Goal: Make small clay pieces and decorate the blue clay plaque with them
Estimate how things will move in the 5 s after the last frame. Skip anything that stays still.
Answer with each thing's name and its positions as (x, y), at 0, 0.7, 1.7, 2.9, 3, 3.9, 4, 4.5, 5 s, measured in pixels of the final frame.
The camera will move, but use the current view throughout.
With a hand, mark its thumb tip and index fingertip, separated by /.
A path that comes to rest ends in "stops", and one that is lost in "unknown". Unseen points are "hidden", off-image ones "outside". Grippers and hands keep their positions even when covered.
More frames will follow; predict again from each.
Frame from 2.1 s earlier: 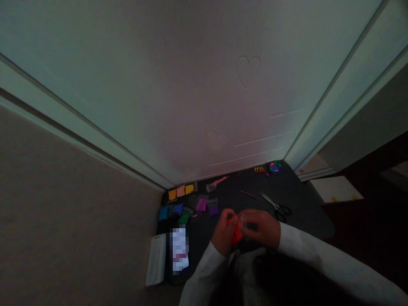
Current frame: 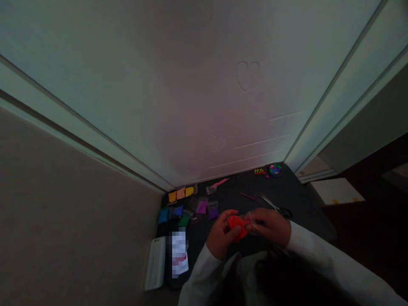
clear bag of red clay: (240, 225) (239, 227) (223, 226) (233, 229) (234, 229) (204, 227) (204, 228) (206, 228) (208, 227)
small red clay piece: hidden hidden (256, 212) hidden hidden (250, 209) (249, 210) (260, 208) (273, 209)
left hand: (242, 227)/(237, 214) (243, 231)/(240, 221) (223, 227)/(219, 219) (234, 229)/(230, 221) (234, 230)/(231, 221) (203, 227)/(199, 221) (203, 226)/(199, 222) (207, 225)/(202, 221) (209, 226)/(205, 222)
right hand: (248, 228)/(244, 226) (245, 232)/(243, 233) (260, 202)/(258, 207) (246, 237)/(242, 233) (246, 236)/(243, 236) (253, 208)/(249, 205) (252, 210)/(248, 206) (260, 202)/(263, 210) (265, 201)/(268, 204)

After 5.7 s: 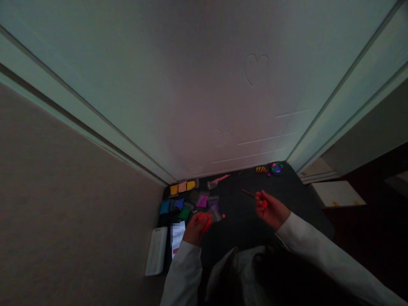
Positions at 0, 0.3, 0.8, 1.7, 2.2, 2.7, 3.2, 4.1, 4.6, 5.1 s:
clear bag of red clay: (208, 219) (207, 219) (211, 219) (236, 227) (233, 225) (234, 224) (235, 225) (241, 225) (244, 231) (215, 201)
small red clay piece: (263, 205) (259, 204) (253, 203) hidden hidden hidden hidden hidden hidden (257, 222)
left hand: (208, 217)/(204, 214) (207, 217)/(203, 214) (211, 219)/(208, 213) (233, 222)/(234, 218) (230, 222)/(231, 218) (230, 221)/(231, 216) (229, 222)/(230, 218) (232, 221)/(234, 219) (238, 227)/(239, 225) (210, 204)/(209, 202)
right hand: (261, 193)/(260, 195) (263, 194)/(266, 204) (255, 200)/(250, 205) (244, 214)/(246, 220) (244, 218)/(244, 222) (244, 219)/(245, 224) (245, 225)/(247, 232) (251, 227)/(254, 235) (252, 225)/(254, 232) (258, 218)/(253, 218)

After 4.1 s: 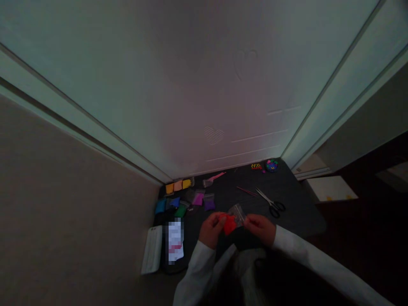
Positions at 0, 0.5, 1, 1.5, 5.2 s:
clear bag of red clay: (233, 221) (234, 226) (208, 199) (204, 183) (204, 183)
left hand: (225, 218)/(227, 215) (231, 223)/(232, 221) (204, 201)/(203, 200) (225, 193)/(240, 189) (250, 218)/(254, 177)
right hand: (244, 223)/(247, 230) (245, 221)/(247, 227) (250, 214)/(247, 214) (244, 214)/(234, 195) (302, 210)/(290, 157)

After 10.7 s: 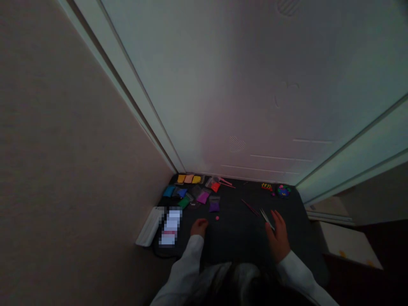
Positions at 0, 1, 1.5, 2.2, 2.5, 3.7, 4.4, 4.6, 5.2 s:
small red clay piece: hidden hidden (239, 206) (253, 197) (256, 198) (251, 195) (245, 194) (241, 192) (253, 199)
small pink clay ball: (217, 218) (239, 192) (258, 201) (273, 197) (276, 197) (275, 196) (275, 197) (277, 192) (274, 192)
left hand: (208, 216)/(208, 215) (237, 192)/(239, 195) (241, 205)/(247, 196) (250, 209)/(255, 189) (254, 210)/(258, 192) (253, 201)/(257, 189) (250, 201)/(248, 190) (245, 199)/(246, 188) (256, 207)/(251, 195)
right hand: (267, 224)/(271, 211) (254, 215)/(253, 200) (258, 207)/(256, 196) (273, 210)/(280, 190) (274, 210)/(286, 189) (275, 208)/(280, 191) (274, 206)/(276, 194) (277, 198)/(277, 188) (275, 198)/(276, 189)

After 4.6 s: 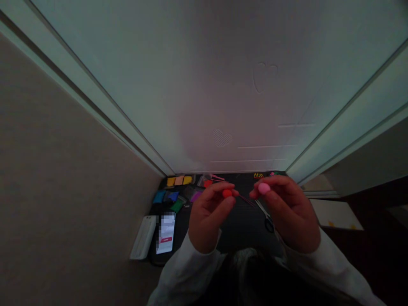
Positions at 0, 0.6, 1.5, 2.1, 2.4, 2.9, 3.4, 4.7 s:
small red clay piece: (227, 193) (241, 198) (236, 196) (241, 201) (229, 203) (227, 204) (203, 204) (202, 202)
small pink clay ball: (264, 189) (261, 189) (264, 188) (261, 189) (259, 188) (259, 188) (262, 190) (261, 199)
left hand: (232, 199)/(232, 188) (246, 206)/(239, 194) (238, 202)/(237, 194) (244, 208)/(245, 196) (235, 204)/(234, 205) (233, 203)/(231, 203) (206, 205)/(203, 200) (203, 205)/(201, 200)
right hand: (265, 194)/(264, 183) (263, 194)/(263, 184) (265, 191)/(265, 183) (262, 192)/(264, 184) (261, 192)/(262, 185) (262, 192)/(262, 184) (265, 193)/(265, 185) (262, 202)/(262, 196)

